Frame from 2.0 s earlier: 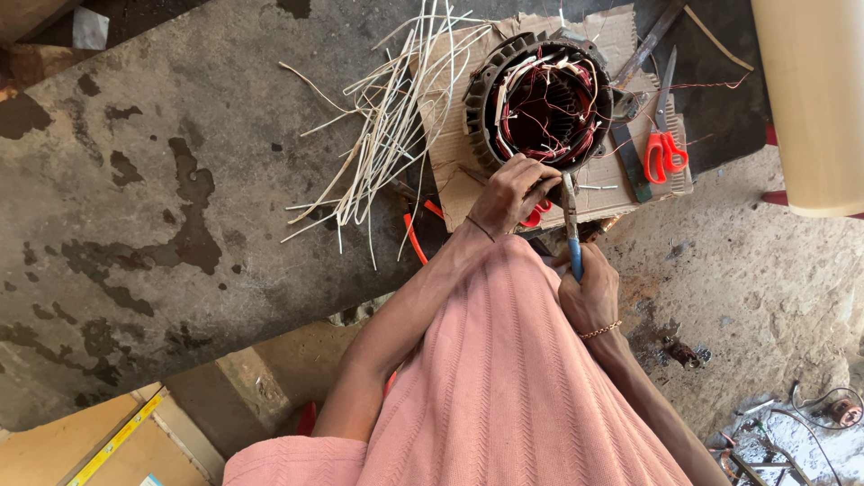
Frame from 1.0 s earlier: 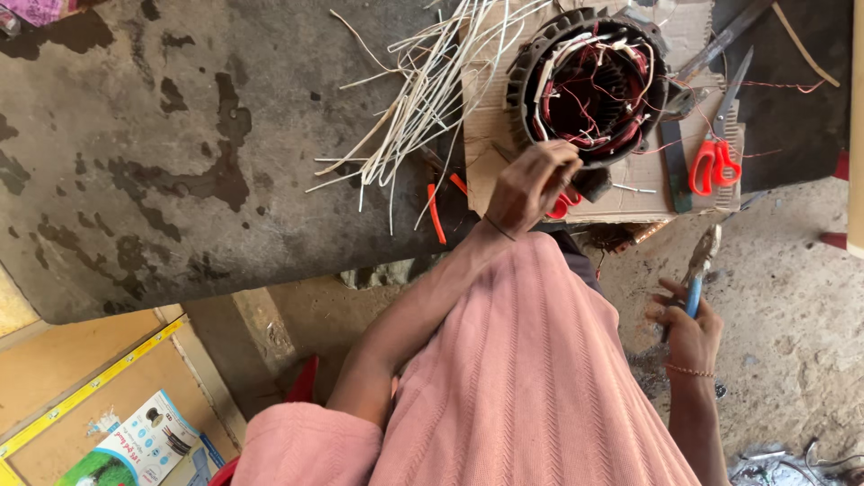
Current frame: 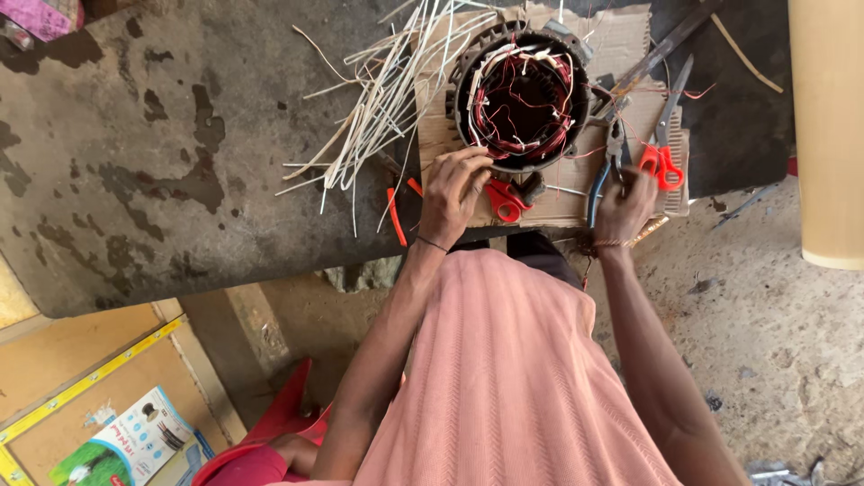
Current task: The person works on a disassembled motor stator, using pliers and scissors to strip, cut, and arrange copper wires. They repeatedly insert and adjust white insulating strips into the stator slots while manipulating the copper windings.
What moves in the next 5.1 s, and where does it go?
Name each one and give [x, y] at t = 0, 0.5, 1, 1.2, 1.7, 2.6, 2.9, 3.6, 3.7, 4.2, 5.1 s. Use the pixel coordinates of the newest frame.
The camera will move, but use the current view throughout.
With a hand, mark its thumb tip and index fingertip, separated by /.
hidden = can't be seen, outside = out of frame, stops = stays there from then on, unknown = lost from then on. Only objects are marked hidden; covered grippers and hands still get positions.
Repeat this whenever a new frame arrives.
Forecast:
long flat metal blade: [664, 49] [664, 49] [716, 83] [721, 76] [769, 260] [528, 223] hidden hidden hidden hidden hidden
left hand: [486, 172]/[487, 160] [481, 184]/[492, 173] [478, 183]/[489, 177] [479, 183]/[490, 175] [478, 179]/[488, 177] [465, 200]/[477, 192] [482, 189]/[481, 163] [472, 179]/[478, 170] [472, 178]/[476, 170] [472, 178]/[477, 170] [479, 176]/[480, 168]
right hand: [621, 164]/[629, 147] [595, 102]/[594, 69] [612, 115]/[607, 94] [652, 89]/[652, 88] [810, 208]/[824, 195] [511, 213]/[520, 173] [565, 176]/[581, 172] [619, 160]/[637, 156] [587, 166]/[604, 152] [519, 180]/[520, 179] [484, 211]/[497, 186]

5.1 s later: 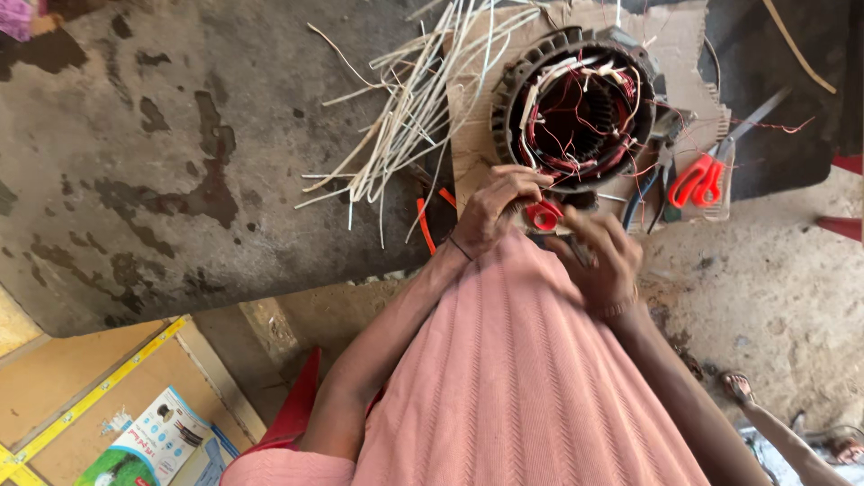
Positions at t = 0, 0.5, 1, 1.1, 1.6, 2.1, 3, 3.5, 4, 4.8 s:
long flat metal blade: hidden hidden hidden hidden [557, 216] [640, 271] [624, 265] [615, 262] [612, 277] [626, 254]
left hand: [533, 200]/[537, 194] [532, 198]/[535, 197] [537, 200]/[537, 195] [539, 199]/[537, 197] [552, 197]/[552, 188] [553, 196]/[553, 191] [560, 201]/[561, 195] [556, 204]/[556, 194] [560, 205]/[559, 196] [552, 204]/[559, 199]
right hand: [542, 240]/[560, 216] [546, 240]/[557, 227] [541, 246]/[546, 241] [546, 263]/[556, 250] [545, 218]/[560, 203] [550, 233]/[571, 207] [562, 223]/[578, 212] [554, 208]/[584, 189] [558, 233]/[579, 215] [548, 225]/[566, 199]

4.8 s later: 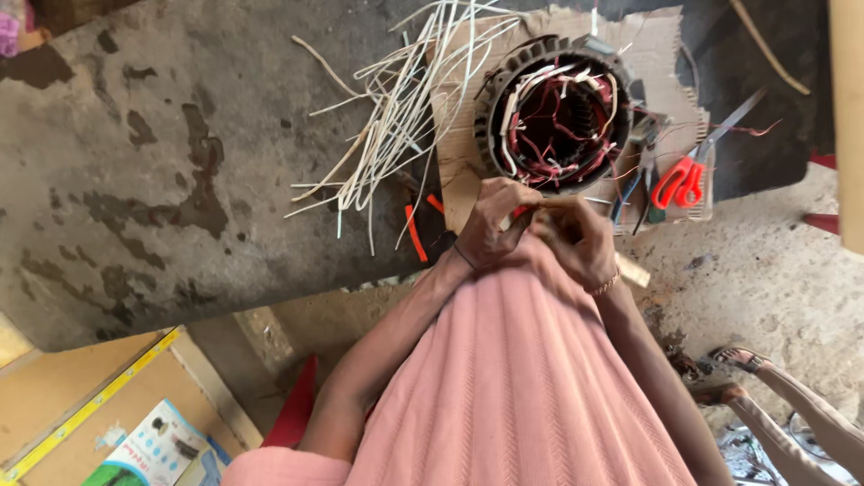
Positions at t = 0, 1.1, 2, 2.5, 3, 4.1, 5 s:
long flat metal blade: [607, 257] [594, 275] [602, 277] [607, 278] [606, 281] hidden hidden
right hand: [532, 229]/[548, 203] [543, 234]/[556, 220] [575, 209]/[587, 195] [567, 201]/[575, 189] [565, 200]/[570, 191] [569, 198]/[579, 187] [552, 202]/[574, 182]

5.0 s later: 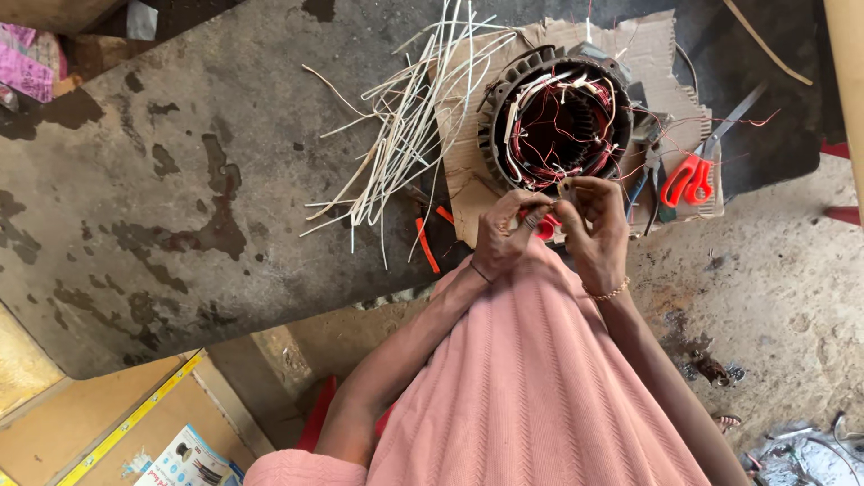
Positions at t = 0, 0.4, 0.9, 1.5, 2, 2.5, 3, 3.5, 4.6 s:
long flat metal blade: hidden [637, 278] [650, 218] [641, 232] [633, 242] [621, 270] [640, 275] [660, 279] [543, 244]
left hand: [543, 210]/[545, 199] [538, 215]/[545, 209] [523, 219]/[536, 211] [533, 217]/[541, 209] [529, 220]/[537, 216] [529, 215]/[541, 207] [528, 212]/[538, 207] [528, 214]/[535, 198] [510, 198]/[517, 186]
right hand: [559, 205]/[579, 184] [552, 249]/[561, 233] [543, 237]/[531, 216] [538, 236]/[546, 225] [529, 245]/[538, 222] [535, 245]/[559, 221] [551, 225]/[577, 204] [551, 248]/[561, 226] [542, 218]/[560, 195]

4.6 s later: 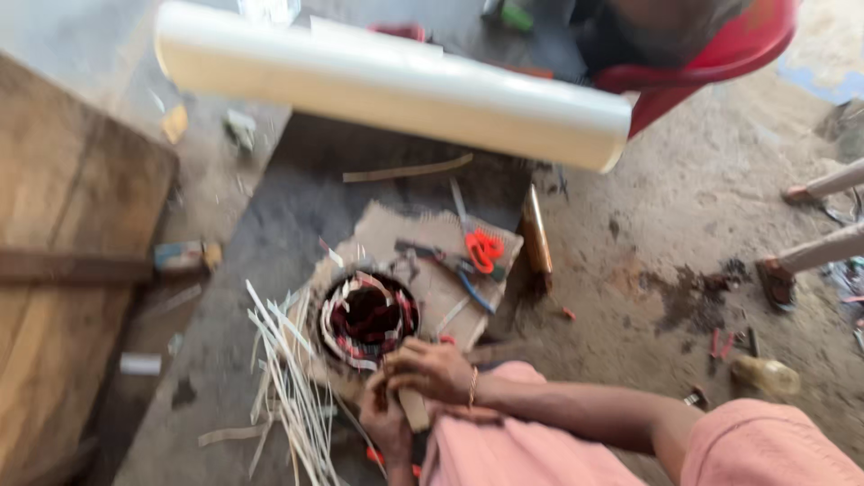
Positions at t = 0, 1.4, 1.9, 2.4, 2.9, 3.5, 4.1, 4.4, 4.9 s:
long flat metal blade: [412, 402] [467, 364] [467, 380] [456, 352] [464, 371] [470, 342] [456, 335] [457, 346] [458, 366]
left hand: [391, 381]/[388, 370] [394, 380]/[395, 374] [395, 380]/[394, 373] [399, 382]/[399, 375] [399, 379]/[398, 371] [402, 377]/[401, 370] [402, 380]/[400, 374] [395, 382]/[397, 373] [395, 389]/[406, 379]
right hand: [394, 389]/[389, 365] [410, 414]/[406, 391] [411, 403]/[413, 379] [407, 401]/[402, 380] [399, 386]/[393, 360] [420, 392]/[411, 371] [427, 420]/[418, 409] [402, 402]/[394, 373] [412, 409]/[405, 393]

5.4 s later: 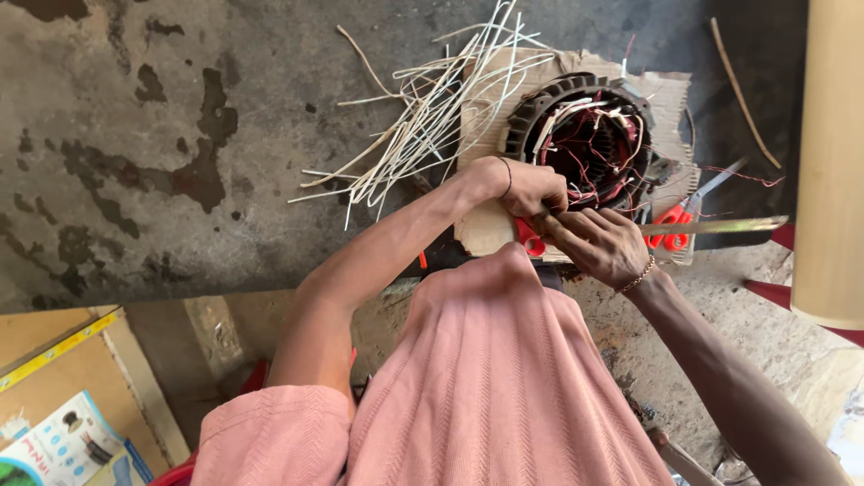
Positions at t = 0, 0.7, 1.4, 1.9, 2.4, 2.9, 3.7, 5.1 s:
long flat metal blade: [682, 228] [653, 272] [626, 312] [639, 305] [652, 298] [665, 291] [673, 304] [655, 333]
left hand: [546, 234]/[550, 229] [562, 220]/[567, 220] [557, 223]/[566, 223] [551, 222]/[561, 224] [545, 222]/[557, 220] [538, 198]/[544, 204] [549, 220]/[556, 219] [550, 218]/[553, 210]
right hand: [557, 242]/[548, 220] [563, 244]/[577, 230] [558, 264]/[581, 247] [576, 264]/[599, 257] [576, 254]/[609, 246] [557, 242]/[567, 225] [564, 264]/[581, 239] [577, 267]/[598, 253]

